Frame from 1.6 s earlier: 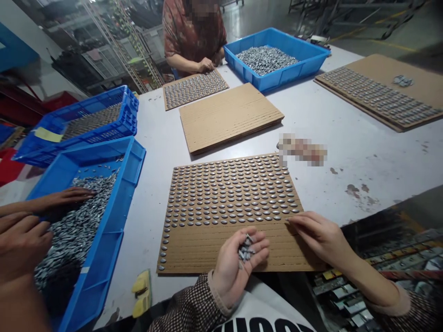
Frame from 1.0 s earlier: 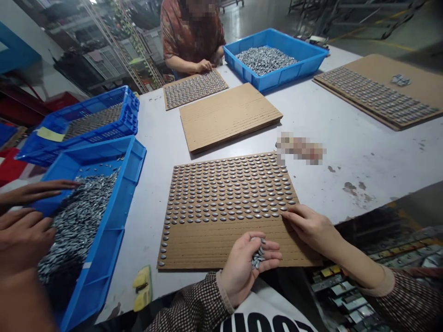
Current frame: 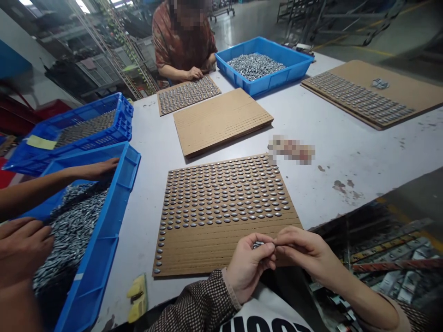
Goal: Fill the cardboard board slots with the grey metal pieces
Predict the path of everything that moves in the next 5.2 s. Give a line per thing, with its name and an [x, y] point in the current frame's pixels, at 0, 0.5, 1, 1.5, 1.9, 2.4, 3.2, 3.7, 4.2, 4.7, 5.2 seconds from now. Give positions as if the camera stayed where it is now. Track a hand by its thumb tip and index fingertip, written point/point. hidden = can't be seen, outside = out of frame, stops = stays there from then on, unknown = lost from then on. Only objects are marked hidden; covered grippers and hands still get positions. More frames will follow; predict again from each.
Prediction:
handful of grey metal pieces: [258, 245] [265, 255] [247, 248] [210, 259] [173, 277] [154, 299] [149, 296] [145, 294] [149, 293] [154, 292] [160, 288]
grey oval metal piece: [275, 243] [286, 214] [287, 211] [288, 218] [288, 218] hidden hidden hidden hidden hidden hidden
left hand: [277, 245]/[273, 243] [267, 240]/[271, 235] [262, 245]/[261, 243] [222, 250]/[223, 256] [181, 267]/[186, 265] [153, 273]/[164, 276] [143, 282]/[155, 283] [148, 277]/[158, 271] [161, 267]/[169, 273] [151, 272]/[161, 263] [156, 271]/[166, 260]
right hand: [281, 248]/[275, 250] [294, 216]/[288, 216] [297, 216]/[289, 212] [237, 260]/[225, 256] [187, 272]/[180, 267] [157, 282]/[156, 276] [173, 244]/[171, 242] [167, 253]/[163, 250] [172, 273]/[159, 277] [182, 243]/[177, 241] [180, 246]/[175, 244]

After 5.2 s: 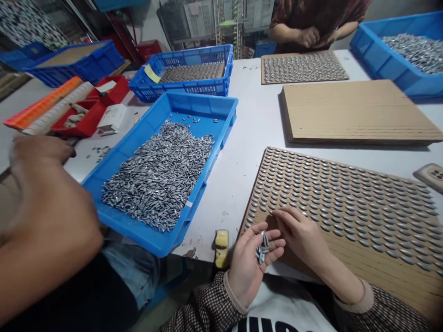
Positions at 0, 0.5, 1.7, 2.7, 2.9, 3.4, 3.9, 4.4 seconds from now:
handful of grey metal pieces: [262, 250] [265, 243] [270, 255] [272, 249] [275, 252] [275, 250] [283, 254] [286, 255]
left hand: [261, 232]/[265, 226] [281, 237]/[280, 239] [277, 240]/[280, 236] [277, 233]/[276, 226] [278, 234]/[277, 228] [275, 230]/[279, 229] [290, 241]/[287, 230] [291, 240]/[287, 234]
right hand: [281, 220]/[271, 215] [288, 245]/[281, 242] [290, 221]/[280, 216] [304, 238]/[294, 232] [300, 226]/[289, 220] [300, 229]/[290, 221] [303, 253]/[294, 250] [311, 229]/[303, 226]

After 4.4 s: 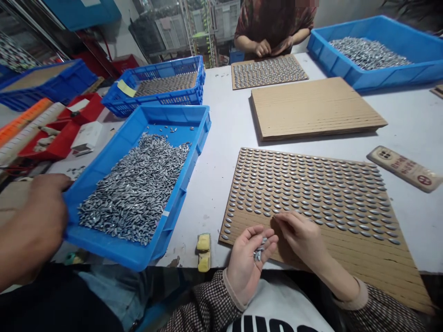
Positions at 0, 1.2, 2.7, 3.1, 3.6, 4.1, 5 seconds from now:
handful of grey metal pieces: [260, 250] [268, 250] [285, 259] [275, 241] [291, 246] [284, 245] [292, 245]
left hand: [262, 235]/[261, 230] [269, 230]/[273, 227] [287, 233]/[289, 241] [273, 229]/[275, 225] [287, 236]/[285, 236] [305, 244]/[299, 243] [307, 244]/[301, 240]
right hand: [282, 222]/[276, 220] [286, 247]/[275, 243] [301, 253]/[286, 245] [311, 229]/[302, 225] [307, 226]/[297, 222] [316, 252]/[303, 250] [320, 228]/[310, 226]

